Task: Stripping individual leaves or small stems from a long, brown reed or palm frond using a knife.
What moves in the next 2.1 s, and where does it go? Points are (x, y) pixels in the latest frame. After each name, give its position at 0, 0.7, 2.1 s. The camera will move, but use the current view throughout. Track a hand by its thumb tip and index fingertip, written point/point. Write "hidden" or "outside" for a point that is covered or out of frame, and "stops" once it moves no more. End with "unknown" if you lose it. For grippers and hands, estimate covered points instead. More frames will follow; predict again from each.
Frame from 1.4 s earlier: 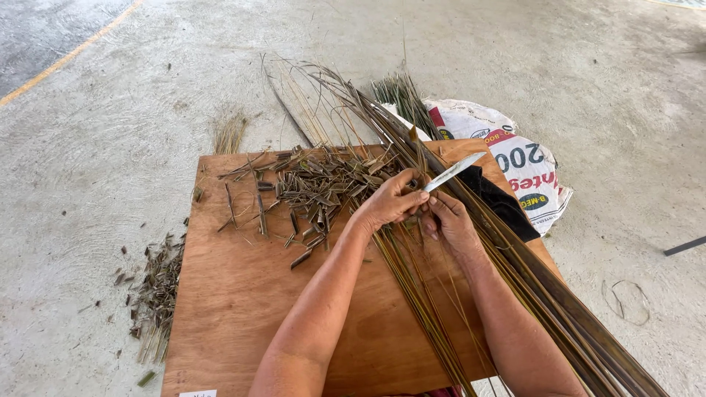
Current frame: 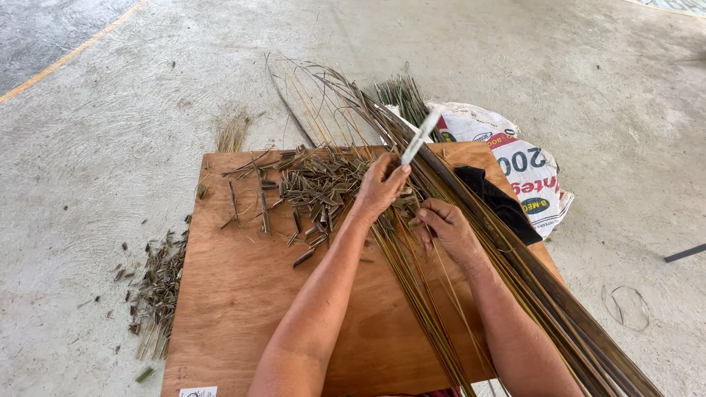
right hand: (420, 210)/(418, 222) (418, 210)/(422, 220) (426, 203)/(429, 210)

